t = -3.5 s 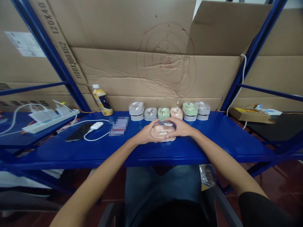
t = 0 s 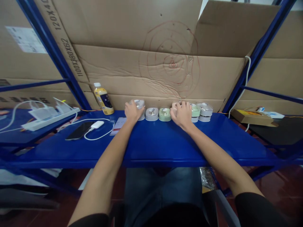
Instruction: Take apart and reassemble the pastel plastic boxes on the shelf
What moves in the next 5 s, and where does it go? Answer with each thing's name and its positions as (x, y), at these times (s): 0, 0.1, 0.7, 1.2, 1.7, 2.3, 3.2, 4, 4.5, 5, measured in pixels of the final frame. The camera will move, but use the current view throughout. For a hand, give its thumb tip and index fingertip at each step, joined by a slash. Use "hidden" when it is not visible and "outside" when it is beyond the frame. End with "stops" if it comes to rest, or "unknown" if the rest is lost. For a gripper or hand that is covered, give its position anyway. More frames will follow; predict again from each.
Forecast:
grey plastic box: (139, 105) (140, 103) (166, 132) (161, 122) (166, 131) (166, 132) (165, 132) (166, 131) (166, 132) (156, 108)
clear plastic lid: hidden hidden (167, 127) (183, 118) (181, 116) (166, 130) (166, 130) (167, 127) (166, 130) hidden
left hand: (144, 107)/(135, 102) (145, 107)/(136, 99) (164, 142)/(164, 119) (156, 125)/(158, 124) (163, 136)/(164, 131) (165, 144)/(163, 120) (165, 142)/(164, 122) (164, 144)/(162, 118) (164, 144)/(164, 121) (158, 115)/(147, 104)
right hand: (171, 109)/(174, 107) (172, 109)/(173, 108) (169, 136)/(165, 119) (178, 120)/(178, 114) (176, 120)/(176, 112) (166, 142)/(160, 125) (166, 143)/(161, 123) (167, 139)/(161, 122) (167, 143)/(161, 123) (199, 100)/(191, 104)

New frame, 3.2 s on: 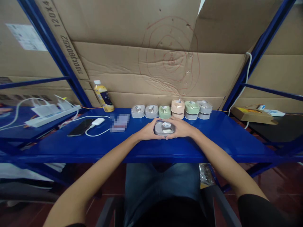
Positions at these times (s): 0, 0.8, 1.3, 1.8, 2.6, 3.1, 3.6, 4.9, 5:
grey plastic box: (165, 129) (165, 128) (165, 129) (155, 105) (165, 106) stops
grey plastic box: (151, 112) (151, 112) (151, 112) (152, 111) (153, 111) (151, 124) (166, 127) stops
left hand: (164, 139)/(163, 119) (163, 141)/(162, 116) (163, 141)/(164, 118) (158, 112)/(147, 101) (161, 112)/(155, 103) (157, 128)/(150, 123) (166, 137)/(166, 117) (165, 135)/(162, 119) (165, 134)/(160, 117)
right hand: (166, 140)/(161, 120) (166, 136)/(161, 119) (167, 140)/(161, 121) (199, 97)/(191, 101) (198, 98)/(191, 106) (183, 106)/(182, 111) (166, 135)/(163, 118) (170, 129)/(167, 117) (167, 131)/(164, 119)

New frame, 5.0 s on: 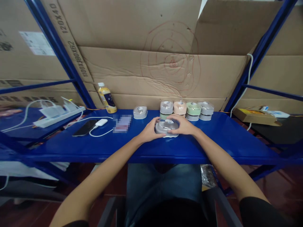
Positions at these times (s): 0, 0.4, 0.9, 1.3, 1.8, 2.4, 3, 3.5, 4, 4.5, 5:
grey plastic box: (167, 128) (166, 129) (161, 131) (152, 126) (154, 114) stops
grey plastic box: (140, 112) (140, 112) (140, 112) (140, 112) (140, 112) (140, 113) (169, 129) (172, 130) (161, 118) (171, 130) (170, 129)
clear plastic lid: hidden hidden hidden hidden hidden hidden (169, 127) (184, 112) (184, 113) (179, 117) (170, 126)
left hand: (166, 135)/(162, 118) (164, 139)/(163, 120) (159, 140)/(159, 124) (153, 136)/(147, 125) (155, 120)/(152, 116) (146, 123)/(142, 116) (169, 143)/(170, 119) (166, 137)/(170, 131) (157, 123)/(156, 121) (168, 137)/(169, 123) (168, 139)/(166, 115)
right hand: (168, 132)/(165, 120) (166, 135)/(161, 123) (164, 138)/(157, 125) (164, 130)/(164, 115) (168, 124)/(168, 117) (168, 126)/(167, 120) (167, 140)/(164, 119) (179, 115)/(180, 110) (182, 112)/(182, 114) (175, 122)/(174, 113) (167, 136)/(164, 121)

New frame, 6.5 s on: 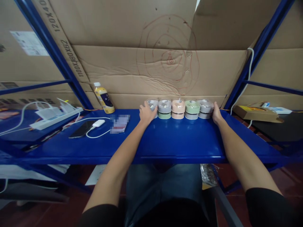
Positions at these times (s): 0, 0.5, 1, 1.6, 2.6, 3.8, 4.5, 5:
pink plastic box: (178, 106) (173, 106) (165, 106) stops
grey plastic box: (165, 106) (160, 106) (151, 106) stops
grey plastic box: (155, 116) (149, 115) (140, 116) hidden (138, 115) stops
grey plastic box: (152, 105) (146, 106) (138, 106) stops
green plastic box: (164, 116) (160, 116) (152, 116) stops
pink plastic box: (178, 116) (173, 116) (165, 116) stops
green plastic box: (192, 107) (187, 107) (179, 106) stops
grey plastic box: (191, 117) (186, 116) (178, 117) stops
grey plastic box: (206, 106) (200, 106) (192, 105) (200, 97) (169, 128) (168, 125) (170, 128) (170, 129)
grey plastic box: (205, 115) (199, 116) (190, 116) (191, 112) stops
clear plastic lid: hidden hidden hidden hidden (169, 126) (188, 116) (172, 126) (171, 127)
left hand: (157, 107)/(146, 102) (145, 105)/(139, 103) (136, 106)/(130, 103) (152, 110)/(150, 107) (169, 138)/(170, 117) (166, 129)/(166, 127) (172, 137)/(168, 114) (171, 139)/(168, 117)
right hand: (216, 100)/(206, 103) (208, 102)/(200, 103) (187, 109)/(198, 103) (201, 99)/(206, 94) (168, 138)/(164, 118) (182, 120)/(182, 115) (170, 137)/(165, 120) (170, 140)/(164, 122)

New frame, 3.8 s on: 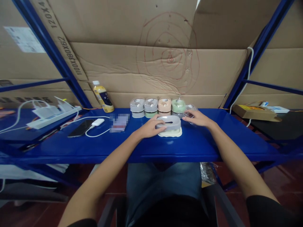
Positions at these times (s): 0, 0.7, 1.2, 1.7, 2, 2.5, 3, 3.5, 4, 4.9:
grey plastic box: (169, 124) (169, 127) (168, 128) (187, 130) (212, 116) (200, 109) (203, 110) stops
grey plastic box: (191, 110) (191, 110) (191, 110) (191, 110) (191, 110) (191, 110) (193, 120) (169, 129) (167, 123) (169, 127)
clear plastic lid: (188, 115) (172, 124) (171, 126) hidden hidden hidden hidden hidden hidden hidden
clear plastic lid: hidden hidden hidden hidden hidden hidden hidden (169, 126) (185, 115) (172, 121)
left hand: (166, 128)/(166, 126) (172, 136)/(168, 113) (171, 138)/(169, 116) (167, 136)/(166, 121) (168, 134)/(167, 121) (167, 135)/(166, 123) (167, 134)/(167, 125) (167, 139)/(169, 116) (167, 129)/(167, 126) (168, 136)/(165, 119)
right hand: (182, 119)/(182, 114) (171, 136)/(166, 119) (170, 139)/(164, 121) (190, 141)/(186, 121) (206, 115)/(215, 110) (199, 105)/(205, 101) (188, 117)/(199, 113) (171, 135)/(164, 119) (183, 114)/(180, 111) (174, 131)/(169, 115)

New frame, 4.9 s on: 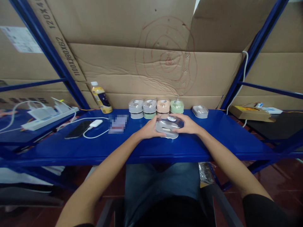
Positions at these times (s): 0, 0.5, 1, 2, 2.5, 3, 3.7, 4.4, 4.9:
green plastic box: (177, 107) (177, 107) (177, 107) (177, 107) (177, 105) (165, 127) (167, 129) (159, 121) (166, 128)
grey plastic box: (168, 127) (168, 129) (190, 126) (188, 111) stops
clear plastic lid: (171, 122) (168, 127) hidden hidden hidden hidden hidden hidden hidden
clear plastic lid: hidden hidden hidden hidden hidden (165, 123) (187, 110) (179, 117) (180, 116)
left hand: (166, 136)/(163, 120) (167, 138)/(163, 113) (166, 131)/(162, 115) (165, 129)/(162, 117) (164, 129)/(162, 119) (163, 133)/(162, 115) (167, 136)/(168, 126) (158, 124)/(158, 123) (165, 135)/(166, 121)
right hand: (173, 132)/(168, 116) (168, 138)/(163, 121) (188, 133)/(191, 120) (182, 116)/(187, 104) (175, 108)/(181, 101) (172, 131)/(165, 121) (185, 109)/(181, 107) (181, 124)/(180, 118) (177, 124)/(175, 115)

